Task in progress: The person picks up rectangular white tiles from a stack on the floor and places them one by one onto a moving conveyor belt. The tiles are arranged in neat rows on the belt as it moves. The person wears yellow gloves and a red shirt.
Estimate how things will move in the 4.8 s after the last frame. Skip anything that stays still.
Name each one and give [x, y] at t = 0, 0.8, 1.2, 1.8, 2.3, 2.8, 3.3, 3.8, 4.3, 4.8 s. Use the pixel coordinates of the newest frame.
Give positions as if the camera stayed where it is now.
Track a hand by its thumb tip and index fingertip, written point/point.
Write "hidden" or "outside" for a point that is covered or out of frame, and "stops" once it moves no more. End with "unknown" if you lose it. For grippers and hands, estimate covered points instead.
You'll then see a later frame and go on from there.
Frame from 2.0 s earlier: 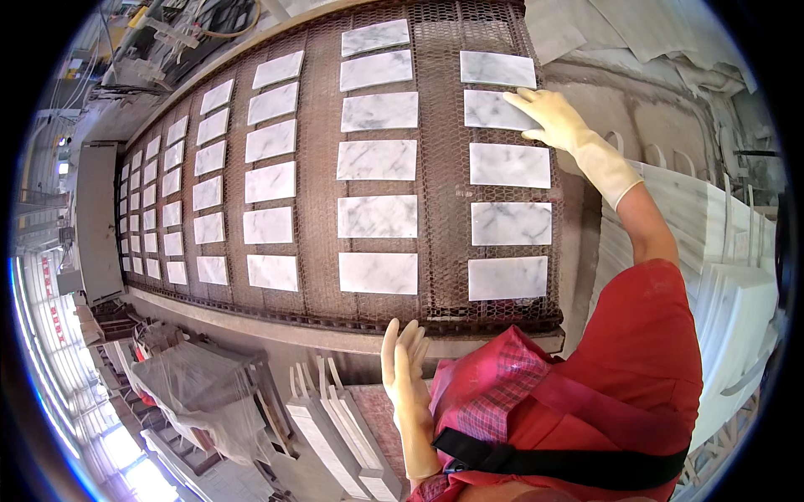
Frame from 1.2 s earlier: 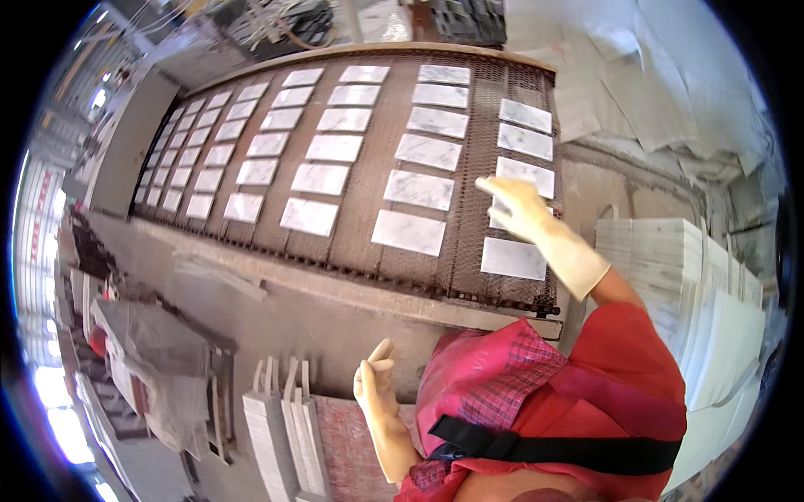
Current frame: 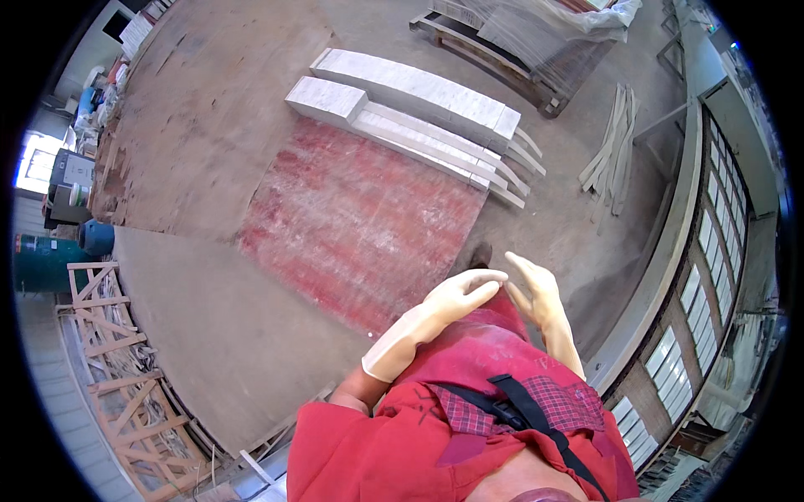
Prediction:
small stack of white marble tiles: [352, 104] [352, 104] [352, 104] [352, 104] [355, 104] [352, 109] [355, 119] [443, 169] [496, 151] [517, 121]
left hand: [495, 286]/[503, 276] [534, 132]/[530, 126] [477, 134]/[473, 136] [420, 122]/[415, 129] [404, 111]/[401, 113] [405, 112]/[403, 112] [412, 119]/[408, 124] [428, 135]/[421, 153] [467, 139]/[483, 149] [528, 121]/[516, 105]
right hand: [511, 284]/[510, 254] [540, 185]/[536, 167] [500, 172]/[489, 156] [380, 106]/[373, 84] [370, 103]/[353, 88] [372, 109]/[354, 94] [369, 125]/[355, 111] [446, 182]/[450, 180] [503, 131]/[494, 132] [529, 105]/[507, 109]

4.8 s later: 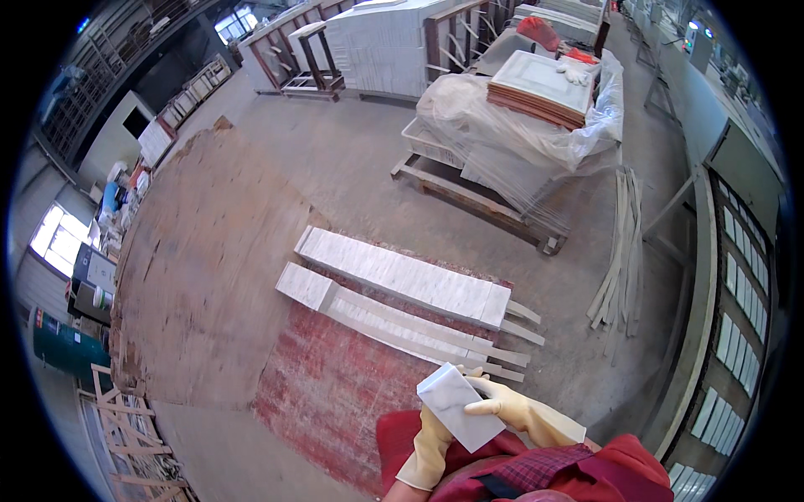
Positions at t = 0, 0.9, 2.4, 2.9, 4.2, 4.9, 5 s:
small stack of white marble tiles: [459, 407] outside outside outside outside outside outside
left hand: [474, 398]/[466, 372] [476, 497]/[485, 458] outside outside outside outside outside
right hand: [462, 409]/[454, 382] outside/[468, 471] outside outside unknown

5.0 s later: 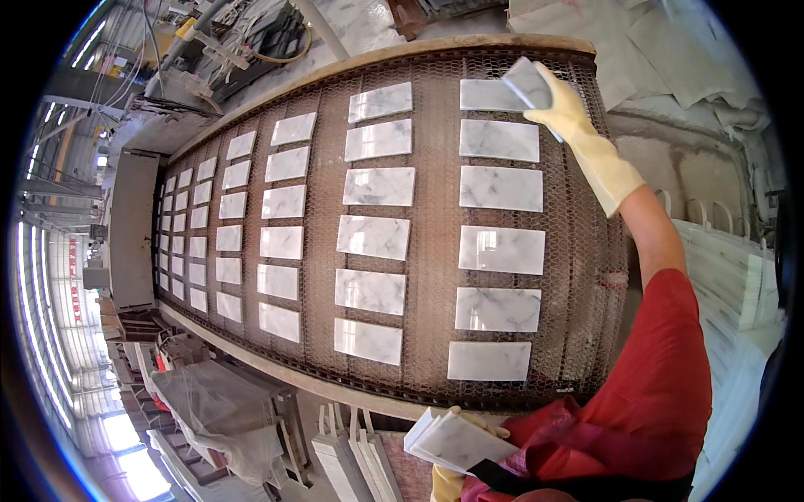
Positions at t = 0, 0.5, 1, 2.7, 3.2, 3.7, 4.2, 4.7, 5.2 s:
small stack of white marble tiles: [457, 443] [455, 455] [442, 463] [453, 441] [461, 445] [486, 435] [477, 432] [480, 444] [477, 440]
white marble tile: [533, 90] [623, 255] [623, 316] [561, 473] [561, 473] [561, 473] [561, 473] [561, 473] [549, 435]
white marble tile: hidden hidden hidden hidden [486, 438] [570, 359] [606, 355] stops
white marble tile: hidden hidden hidden hidden [486, 464] [575, 377] [605, 286] [604, 286] [608, 303]
left hand: [435, 429]/[446, 401] [450, 452]/[449, 418] [438, 467]/[421, 429] [466, 430]/[440, 415] [487, 438]/[465, 420] [482, 430]/[482, 397] [451, 428]/[462, 398] [468, 443]/[467, 411] [452, 440]/[461, 409]
right hand: [529, 114]/[537, 63] [613, 268]/[634, 222] [618, 340]/[628, 287] [465, 460]/[440, 409] [484, 463]/[465, 404] [563, 382]/[561, 311] [608, 294]/[587, 256] [611, 289]/[584, 257] [522, 370]/[527, 320]

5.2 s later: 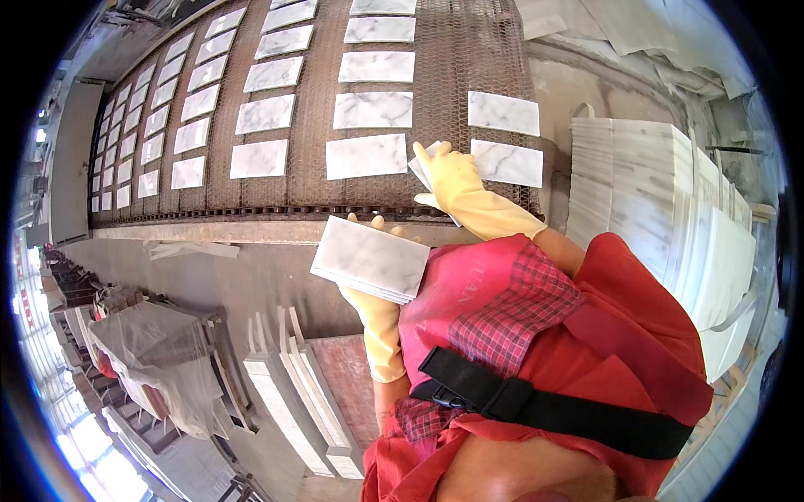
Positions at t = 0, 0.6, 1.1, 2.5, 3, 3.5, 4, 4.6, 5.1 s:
small stack of white marble tiles: [371, 260] [373, 251] [379, 260] [420, 181] [392, 213] [401, 219] [411, 211] [425, 164] [431, 176]
white marble tile: [435, 176] [471, 153] [502, 67] [498, 74] stops
white marble tile: hidden hidden hidden [451, 144] [487, 42] [490, 34] [497, 34] stops
white marble tile: hidden hidden hidden [449, 152] [480, 57] [485, 42] [483, 20] [489, 14] [489, 14]
white marble tile: hidden hidden hidden hidden hidden hidden hidden [428, 160] [465, 39]
left hand: [339, 254]/[349, 219] [346, 239]/[352, 210] [355, 247]/[359, 223] [429, 165]/[430, 160] [378, 214]/[381, 182] [386, 215]/[393, 193] [398, 202]/[407, 190] [432, 165]/[418, 163] [440, 166]/[417, 155]
right hand: [422, 200]/[421, 145] [468, 150]/[450, 119] [500, 68]/[467, 58] [454, 189]/[435, 143] [478, 96]/[478, 47] [500, 64]/[476, 27] [496, 34]/[476, 2] [450, 189]/[433, 142] [472, 63]/[471, 21]

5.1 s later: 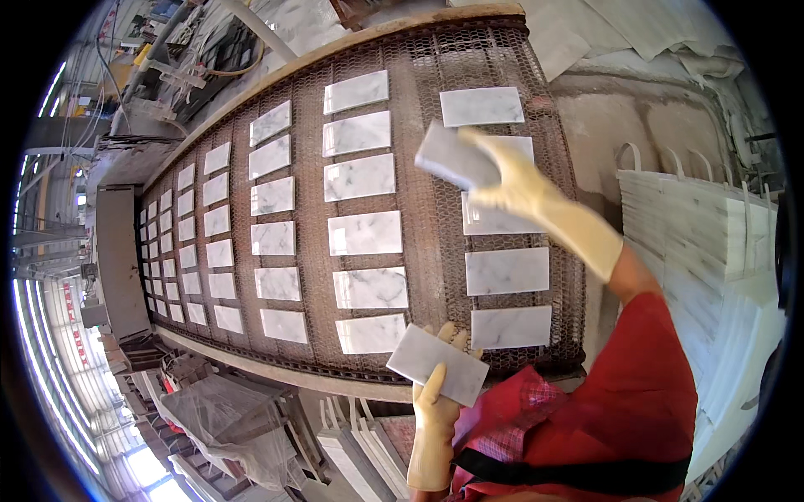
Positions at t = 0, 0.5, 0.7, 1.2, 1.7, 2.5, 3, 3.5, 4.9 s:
small stack of white marble tiles: [437, 364] [441, 370] [443, 371] [450, 372] [451, 377] [445, 395] [430, 395] [426, 406] [592, 293]
white marble tile: [511, 151] [511, 151] [511, 151] [511, 151] [511, 151] [483, 152] [488, 163] stops
white marble tile: [460, 159] [467, 65] [467, 65] [469, 66] [469, 66] [469, 66] [469, 66] hidden hidden
left hand: [440, 366]/[426, 328] [439, 376]/[430, 339] [442, 376]/[433, 337] [448, 378]/[441, 335] [448, 383]/[442, 340] [439, 402]/[431, 355] [424, 397]/[409, 365] [422, 412]/[409, 385] [415, 415]/[432, 403]
right hand: [473, 194]/[461, 130] [489, 79]/[455, 47] [496, 72]/[465, 45] [492, 122]/[472, 91] [493, 120]/[470, 90] [493, 164]/[466, 137] [466, 407]/[427, 360] [451, 441]/[418, 386] [603, 310]/[590, 270]

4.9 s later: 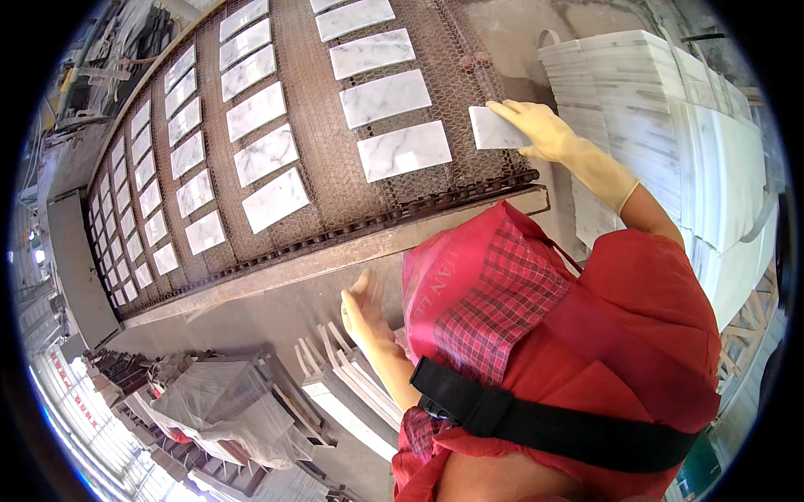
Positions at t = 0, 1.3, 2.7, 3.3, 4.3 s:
small stack of white marble tiles: [502, 127] [499, 124] [493, 118] [498, 127] [483, 129]
left hand: [341, 292]/[360, 279] [477, 325]/[486, 317] [442, 293]/[444, 272] [423, 282]/[430, 265] [422, 352]/[445, 350]
right hand: [523, 147]/[490, 101] [517, 141]/[488, 100] [515, 137]/[482, 97] [523, 139]/[485, 103] [509, 140]/[466, 109]

